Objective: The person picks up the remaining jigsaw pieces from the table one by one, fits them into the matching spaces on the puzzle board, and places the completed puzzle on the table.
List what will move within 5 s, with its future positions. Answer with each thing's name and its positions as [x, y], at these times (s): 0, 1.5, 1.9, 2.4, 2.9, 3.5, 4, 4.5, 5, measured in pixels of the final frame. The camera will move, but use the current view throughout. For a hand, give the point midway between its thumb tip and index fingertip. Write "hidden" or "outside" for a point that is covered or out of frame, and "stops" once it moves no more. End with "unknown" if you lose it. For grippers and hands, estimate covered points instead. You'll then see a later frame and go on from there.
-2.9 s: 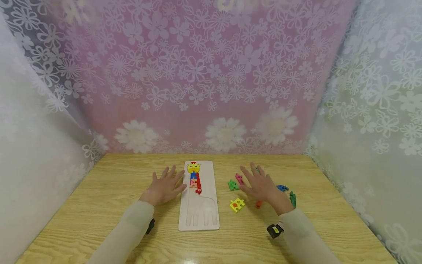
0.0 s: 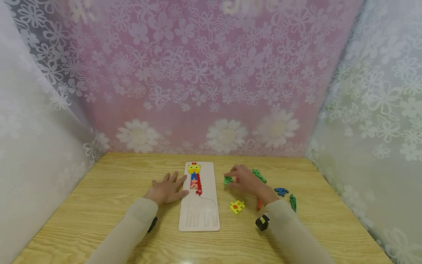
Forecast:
light green chunky puzzle piece: [228, 180] [210, 186] [205, 187] [199, 190] [197, 191] [194, 190] stops
right hand: [230, 180] [213, 186] [208, 188] [202, 191] [199, 191] stops

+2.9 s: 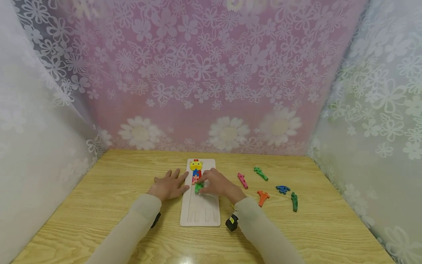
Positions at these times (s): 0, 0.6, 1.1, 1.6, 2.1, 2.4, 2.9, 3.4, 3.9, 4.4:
right hand: [201, 188] [198, 189] [198, 187] [198, 187] [198, 187] [198, 187] [198, 187] [201, 186] [215, 182] [227, 186]

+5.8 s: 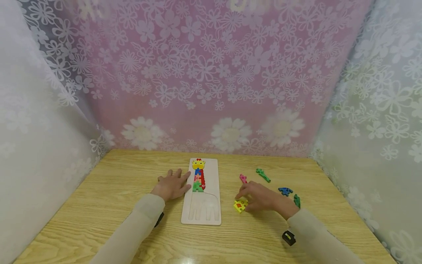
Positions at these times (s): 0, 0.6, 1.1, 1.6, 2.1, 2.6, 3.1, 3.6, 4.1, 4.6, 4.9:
yellow puzzle piece with red spot: [241, 205] [240, 205] [239, 205] [237, 204] [231, 197] [225, 195] [217, 193] [212, 194] [206, 195] [202, 196] [200, 196]
right hand: [244, 205] [242, 206] [240, 206] [239, 205] [233, 199] [227, 197] [220, 195] [214, 196] [209, 196] [205, 198] [202, 197]

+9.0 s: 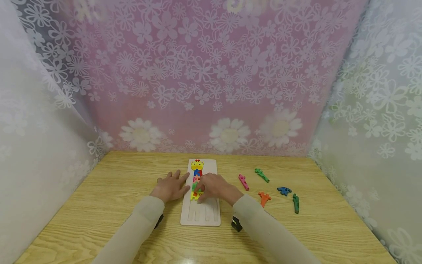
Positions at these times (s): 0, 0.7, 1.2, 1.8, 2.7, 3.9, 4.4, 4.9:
blue puzzle piece: [284, 191] [284, 191] [284, 191] [284, 191] [284, 191] [275, 183] [261, 181] [248, 181]
right hand: [200, 197] [201, 197] [203, 197] [230, 187] [282, 189] [276, 184] [262, 183] [250, 182]

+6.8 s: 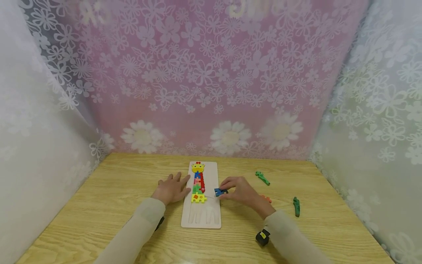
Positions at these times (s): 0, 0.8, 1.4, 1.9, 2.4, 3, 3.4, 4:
blue puzzle piece: [220, 192] [215, 195] [211, 197] stops
right hand: [223, 194] [217, 197] [213, 199] stops

